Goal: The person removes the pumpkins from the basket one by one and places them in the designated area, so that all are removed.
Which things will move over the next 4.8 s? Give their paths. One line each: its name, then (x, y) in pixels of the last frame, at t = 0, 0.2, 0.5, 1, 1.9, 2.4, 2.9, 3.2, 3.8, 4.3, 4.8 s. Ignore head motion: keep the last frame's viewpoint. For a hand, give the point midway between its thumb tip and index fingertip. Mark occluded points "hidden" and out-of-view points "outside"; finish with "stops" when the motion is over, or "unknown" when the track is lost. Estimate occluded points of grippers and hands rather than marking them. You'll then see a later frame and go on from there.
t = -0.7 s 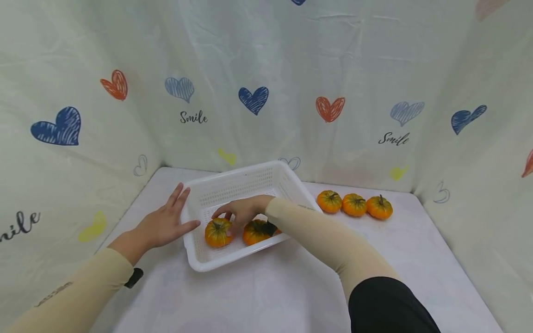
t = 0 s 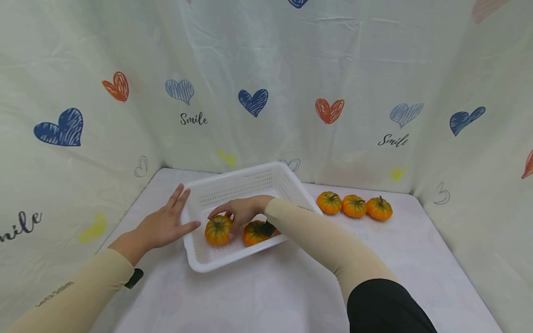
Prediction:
small orange pumpkin: (219, 231) (221, 228) (223, 220) (226, 211) (284, 175) (337, 194) (344, 221) (341, 224) (333, 227) stops
right hand: (214, 231) (216, 228) (218, 221) (221, 212) (281, 174) (336, 190) (343, 219) (339, 222) (334, 225) stops

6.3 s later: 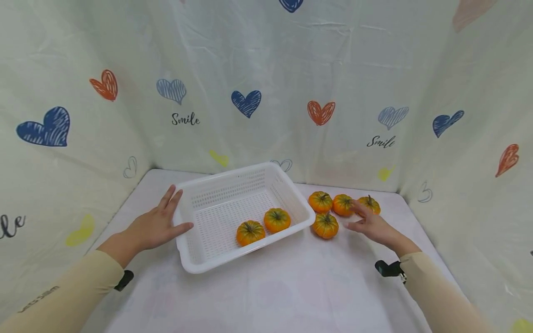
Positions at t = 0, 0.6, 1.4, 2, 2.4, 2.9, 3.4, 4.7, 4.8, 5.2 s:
small orange pumpkin: (251, 233) (251, 233) (251, 233) (251, 233) (248, 233) (245, 226) (244, 221) (243, 215) (243, 211) (247, 195)
right hand: (346, 213) (305, 177) (241, 204) (242, 230) (243, 227) (239, 220) (239, 219) (236, 213) (236, 209) (239, 193)

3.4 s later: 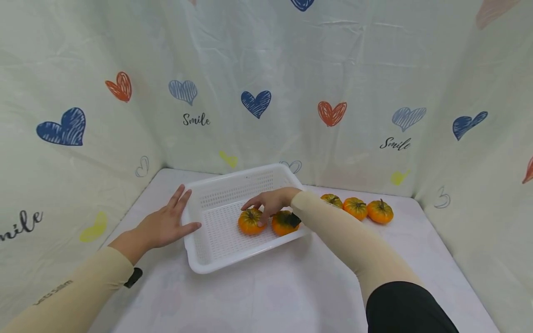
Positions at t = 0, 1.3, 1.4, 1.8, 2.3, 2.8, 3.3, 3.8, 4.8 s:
small orange pumpkin: (252, 222) (251, 216) (251, 212) (254, 197) (274, 182) (313, 180) (355, 203) (367, 222) (364, 231)
right hand: (247, 220) (244, 214) (244, 210) (247, 194) (269, 179) (311, 175) (354, 198) (368, 220) (363, 228)

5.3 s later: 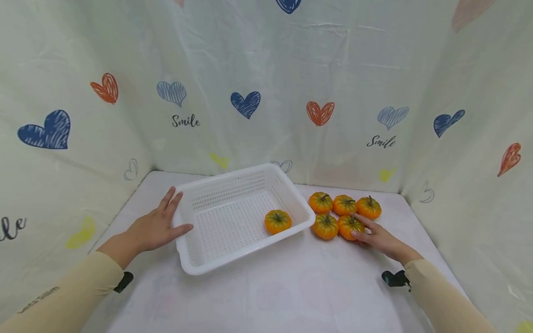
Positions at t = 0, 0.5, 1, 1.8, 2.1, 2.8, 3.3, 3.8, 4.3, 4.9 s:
small orange pumpkin: (277, 221) (277, 221) (277, 221) (277, 221) (277, 221) (277, 221) (277, 221) (277, 221) (277, 222) (251, 218)
right hand: (351, 226) (351, 226) (351, 226) (351, 225) (350, 225) (351, 224) (362, 199) (280, 192) (268, 213) (249, 210)

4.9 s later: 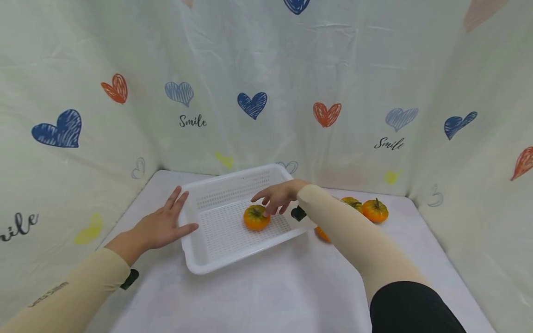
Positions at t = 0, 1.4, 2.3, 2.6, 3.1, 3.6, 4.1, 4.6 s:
small orange pumpkin: (257, 218) (255, 215) (255, 213) (256, 210) (267, 190) (313, 185) (356, 201) (380, 215)
right hand: (254, 210) (250, 213) (250, 212) (250, 208) (262, 188) (311, 183) (356, 197) (382, 214)

